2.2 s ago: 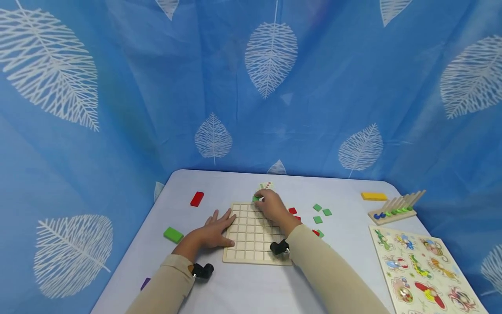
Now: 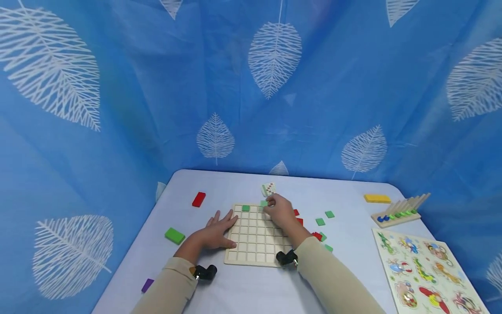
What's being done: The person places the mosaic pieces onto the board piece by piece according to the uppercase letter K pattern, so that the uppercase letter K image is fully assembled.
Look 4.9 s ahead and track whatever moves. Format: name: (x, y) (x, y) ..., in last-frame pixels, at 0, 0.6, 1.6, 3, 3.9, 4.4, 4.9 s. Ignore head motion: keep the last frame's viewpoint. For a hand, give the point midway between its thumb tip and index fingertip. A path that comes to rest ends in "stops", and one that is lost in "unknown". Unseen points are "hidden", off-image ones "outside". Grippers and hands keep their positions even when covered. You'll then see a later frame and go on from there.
green square tile: (264, 204) (245, 214) stops
green square tile: (329, 215) (329, 215) (329, 215) (298, 208) (244, 221) stops
right hand: (268, 205) (247, 216) (334, 214) (297, 211) (247, 221) (313, 215) (320, 224)

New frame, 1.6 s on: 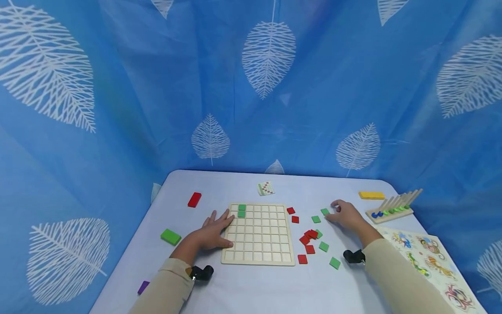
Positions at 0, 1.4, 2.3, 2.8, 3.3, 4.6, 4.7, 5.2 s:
green square tile: (325, 212) (295, 207) (241, 221) stops
green square tile: (316, 219) (316, 219) (316, 219) (316, 219) (316, 220) (242, 227) stops
right hand: (330, 212) (294, 210) (244, 221) (309, 214) (317, 223) (242, 230) stops

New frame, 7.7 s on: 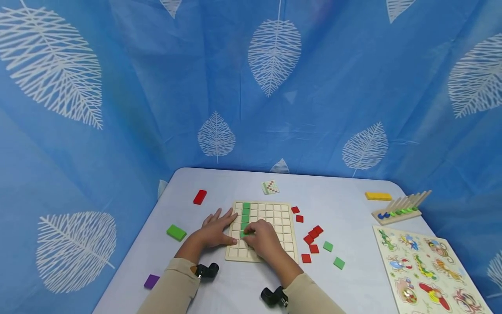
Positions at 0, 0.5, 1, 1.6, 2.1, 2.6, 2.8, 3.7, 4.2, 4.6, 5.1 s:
green square tile: (328, 247) (328, 247) (329, 247) (289, 238) (245, 244) stops
green square tile: (339, 263) (339, 263) (339, 263) (339, 263) (339, 263) (339, 263) (339, 263) (339, 263) (337, 261) (338, 265) (270, 246)
right hand: (244, 238) (300, 234) (331, 250) (292, 242) (249, 248) (246, 249) (256, 244) (337, 266) (329, 260) (339, 268) (273, 250)

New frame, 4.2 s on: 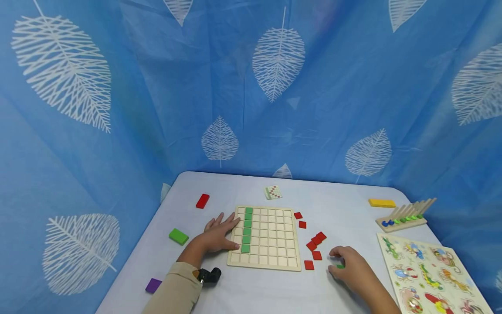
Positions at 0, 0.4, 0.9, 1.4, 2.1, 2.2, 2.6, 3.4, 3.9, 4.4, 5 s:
green square tile: (340, 268) (341, 272) (272, 251) (245, 257) stops
red square tile: (302, 224) (302, 224) (302, 224) (302, 224) (302, 224) (302, 224) (302, 224) (273, 225) (255, 231) stops
right hand: (332, 267) (342, 275) (276, 255) (247, 262) (245, 261) (249, 253) (302, 223) (274, 228) (255, 234) (274, 219) (300, 217)

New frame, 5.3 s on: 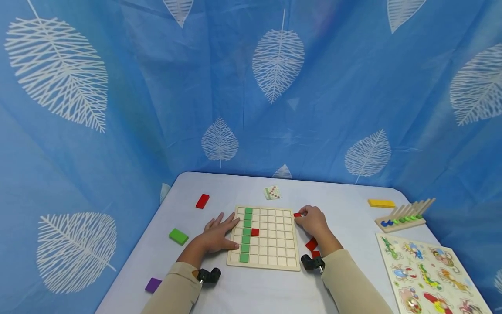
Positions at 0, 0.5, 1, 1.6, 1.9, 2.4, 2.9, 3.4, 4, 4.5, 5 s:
red square tile: (297, 215) (276, 216) (264, 225) stops
red square tile: (320, 237) (320, 237) (320, 237) (320, 237) (320, 237) (322, 236) (286, 219) (272, 219) stops
right hand: (300, 218) (277, 219) (265, 227) (311, 226) (322, 240) (323, 239) (288, 221) (274, 221) (275, 220) (306, 231) (318, 246)

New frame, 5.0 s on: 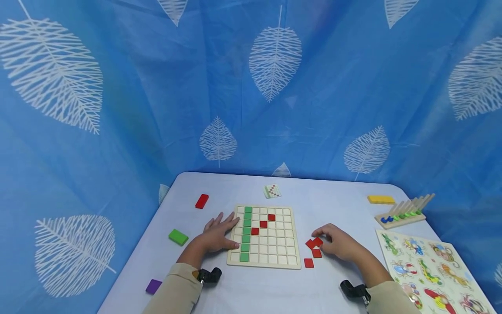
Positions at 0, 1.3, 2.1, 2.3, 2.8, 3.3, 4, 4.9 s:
red square tile: (318, 242) (280, 210) stops
red square tile: (311, 244) (311, 244) (311, 244) (311, 244) (312, 243) (293, 234) (264, 240) (264, 241)
right hand: (318, 244) (280, 212) (294, 217) (307, 236) (312, 246) (292, 237) (266, 243) (317, 254)

